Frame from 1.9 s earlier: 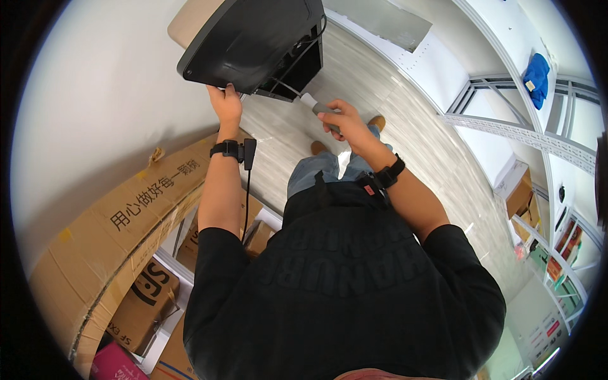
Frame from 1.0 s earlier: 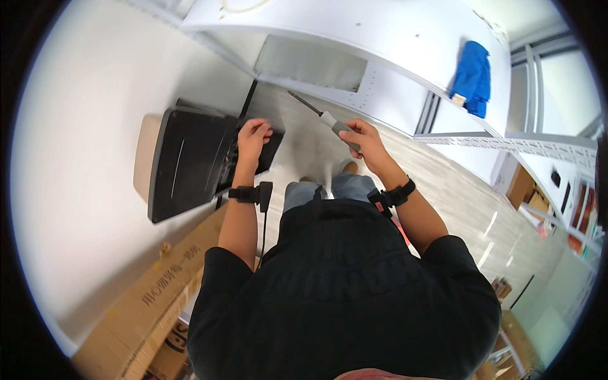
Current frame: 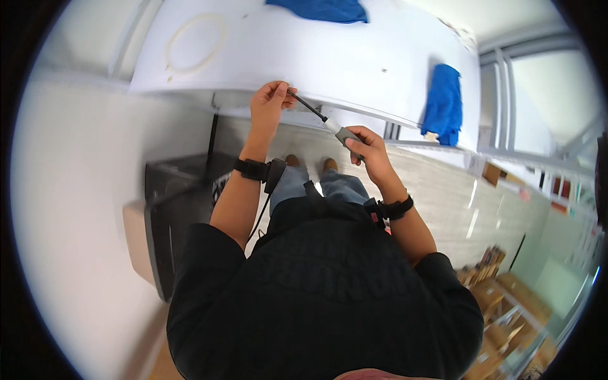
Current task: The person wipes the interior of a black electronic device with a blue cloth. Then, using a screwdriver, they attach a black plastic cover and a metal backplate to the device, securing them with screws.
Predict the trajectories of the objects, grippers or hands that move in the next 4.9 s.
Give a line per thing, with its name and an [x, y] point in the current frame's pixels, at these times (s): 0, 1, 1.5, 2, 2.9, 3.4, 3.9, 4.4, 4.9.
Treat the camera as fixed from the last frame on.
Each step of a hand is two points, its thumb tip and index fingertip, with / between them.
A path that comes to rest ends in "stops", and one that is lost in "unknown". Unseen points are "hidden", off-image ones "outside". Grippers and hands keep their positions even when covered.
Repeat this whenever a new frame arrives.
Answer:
gray-handled screwdriver: [331, 124] [246, 251] [240, 262] [234, 259] [231, 256] stops
small screw: [288, 91] [216, 259] [214, 261] [208, 252] [204, 257] stops
left hand: [282, 84]/[288, 85] [214, 252]/[219, 249] [213, 257]/[216, 253] [209, 250]/[211, 247] [208, 249]/[198, 249] stops
right hand: [347, 141]/[343, 135] [260, 253]/[257, 244] [251, 266]/[249, 258] [244, 264]/[244, 257] [246, 263]/[244, 251] [242, 261]/[245, 253] [242, 256]/[247, 254] stops

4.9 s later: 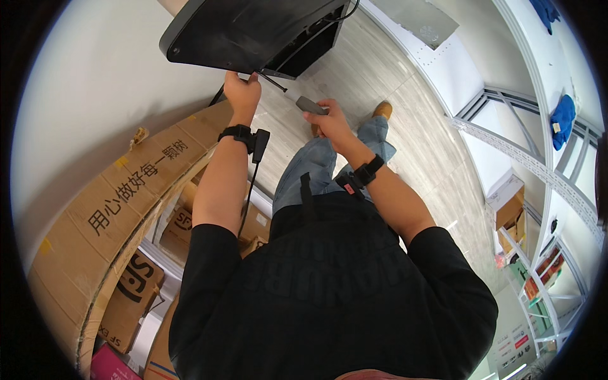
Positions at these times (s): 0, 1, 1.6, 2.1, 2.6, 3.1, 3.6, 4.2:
gray-handled screwdriver: [291, 94] [288, 95] [299, 97] [371, 90] [517, 101] [537, 120] [539, 88] [499, 69]
small screw: [552, 65] [552, 65] [552, 65] [552, 65] [552, 65] [545, 63] [540, 44] [471, 28]
left hand: [254, 74]/[244, 64] [255, 72]/[242, 62] [252, 72]/[239, 59] [264, 84]/[255, 82] [497, 46]/[495, 40] [540, 65]/[541, 59] [534, 38]/[531, 42] [451, 18]/[455, 25]
right hand: [311, 104]/[312, 113] [310, 99]/[308, 112] [319, 99]/[320, 108] [390, 102]/[385, 106] [522, 123]/[516, 117] [538, 139]/[536, 136] [544, 108]/[542, 99] [514, 85]/[505, 73]

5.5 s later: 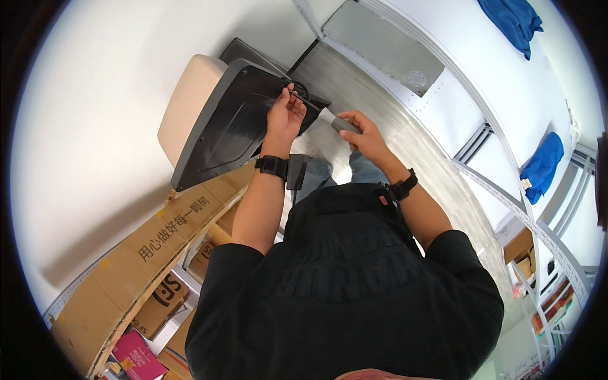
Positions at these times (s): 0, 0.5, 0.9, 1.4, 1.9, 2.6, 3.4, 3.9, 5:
gray-handled screwdriver: [327, 115] [322, 116] [318, 112] [318, 111] [315, 111] [314, 112] [314, 113] [321, 116] [360, 115]
left hand: [283, 89]/[291, 86] [284, 87]/[293, 84] [306, 110]/[309, 93] [308, 106]/[302, 86] [314, 108]/[304, 91] [315, 109]/[301, 90] [314, 106]/[300, 90] [311, 102]/[300, 89] [364, 115]/[365, 113]
right hand: [342, 134]/[339, 119] [335, 136]/[335, 119] [332, 137]/[332, 113] [332, 133]/[337, 110] [332, 126]/[342, 114] [337, 121]/[333, 120] [329, 126]/[330, 123] [333, 132]/[336, 123] [426, 93]/[424, 91]

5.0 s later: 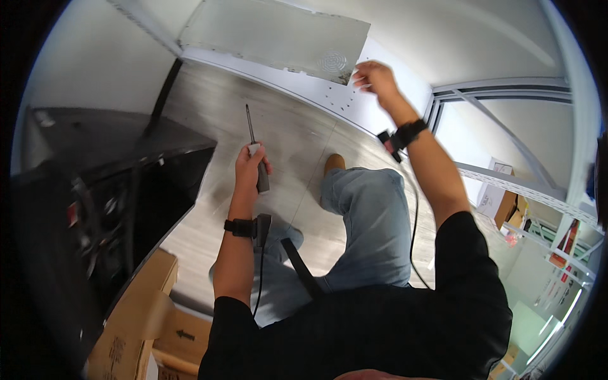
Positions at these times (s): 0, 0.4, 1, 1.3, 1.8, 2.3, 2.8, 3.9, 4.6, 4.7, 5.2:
gray-handled screwdriver: [255, 150] [300, 103] [299, 93] [297, 88] [301, 79] [320, 78] [334, 82] [195, 112] [187, 252] [184, 256] [165, 261]
vented metal backplate: [277, 39] [277, 39] [277, 39] [281, 41] [286, 37] [299, 38] [300, 45] [270, 52] [192, 164] [185, 169] [170, 165]
small screw: hidden hidden [367, 60] [371, 57] [372, 60] [372, 72] hidden hidden hidden hidden hidden
left hand: [262, 147]/[263, 143] [307, 101]/[304, 103] [305, 80]/[305, 83] [305, 76]/[303, 77] [313, 71]/[308, 71] [332, 67]/[334, 68] [345, 71]/[350, 69] [201, 99]/[180, 92] [178, 243]/[181, 241] [173, 248]/[176, 246] [154, 254]/[157, 253]
right hand: [359, 71]/[354, 69] [380, 57]/[379, 60] [366, 59]/[369, 59] [370, 56]/[372, 58] [374, 59]/[372, 59] [372, 75]/[370, 73] [371, 58]/[370, 60] [371, 12]/[367, 5] [171, 116]/[162, 106] [155, 129]/[146, 117] [127, 148]/[123, 115]

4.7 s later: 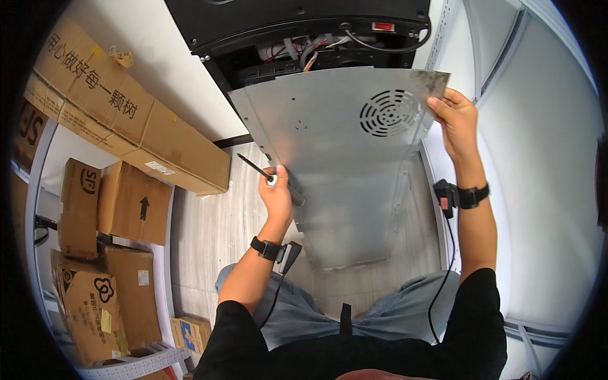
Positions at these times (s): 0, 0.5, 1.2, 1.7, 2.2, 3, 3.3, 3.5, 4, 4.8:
gray-handled screwdriver: [272, 180] [257, 159] [257, 155] [252, 151] [254, 150] [254, 150] [253, 151] [255, 150] [256, 151] [356, 182]
vented metal backplate: [340, 163] [327, 149] [328, 145] [322, 137] [325, 137] [325, 135] [324, 136] [327, 136] [326, 140] [313, 140]
small screw: hidden hidden [427, 79] [413, 90] [415, 81] [416, 78] [415, 77] [416, 78] hidden hidden
left hand: [281, 164]/[280, 169] [265, 143]/[264, 148] [265, 139]/[262, 143] [261, 136]/[257, 142] [260, 134]/[258, 140] [260, 134]/[258, 139] [260, 135]/[258, 140] [260, 134]/[258, 139] [265, 136]/[262, 142] [370, 181]/[365, 179]
right hand: [430, 99]/[431, 90] [412, 79]/[427, 71] [432, 78]/[435, 69] [424, 90]/[426, 85] [413, 89]/[416, 84] [414, 83]/[416, 78] [413, 80]/[416, 78] [416, 77]/[423, 74] [416, 76]/[423, 74] [417, 161]/[419, 153]

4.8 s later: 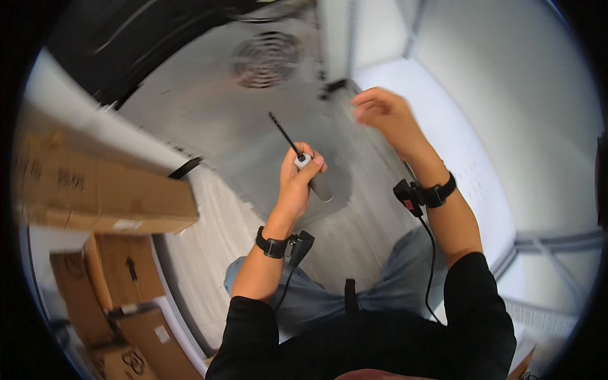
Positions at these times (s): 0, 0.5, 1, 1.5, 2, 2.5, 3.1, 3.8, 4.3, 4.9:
gray-handled screwdriver: [303, 161] [447, 128] [480, 185] [476, 184] [445, 137] [273, 161] [237, 157] [241, 151] [238, 152] [235, 152]
small screw: hidden hidden [455, 158] [455, 156] [372, 154] [231, 184] [262, 189] [236, 182] [188, 140] [190, 130]
left hand: [317, 155]/[311, 154] [454, 123]/[453, 127] [457, 162]/[455, 155] [454, 154]/[454, 154] [373, 149]/[369, 148] [232, 187]/[228, 182] [262, 191]/[259, 191] [234, 185]/[232, 181] [187, 144]/[182, 142] [186, 133]/[180, 134]
right hand: [359, 114]/[358, 105] [452, 148]/[448, 141] [479, 193]/[475, 190] [476, 191]/[471, 187] [444, 150]/[440, 138] [292, 196]/[290, 161] [252, 176]/[257, 162] [254, 170]/[260, 154] unknown

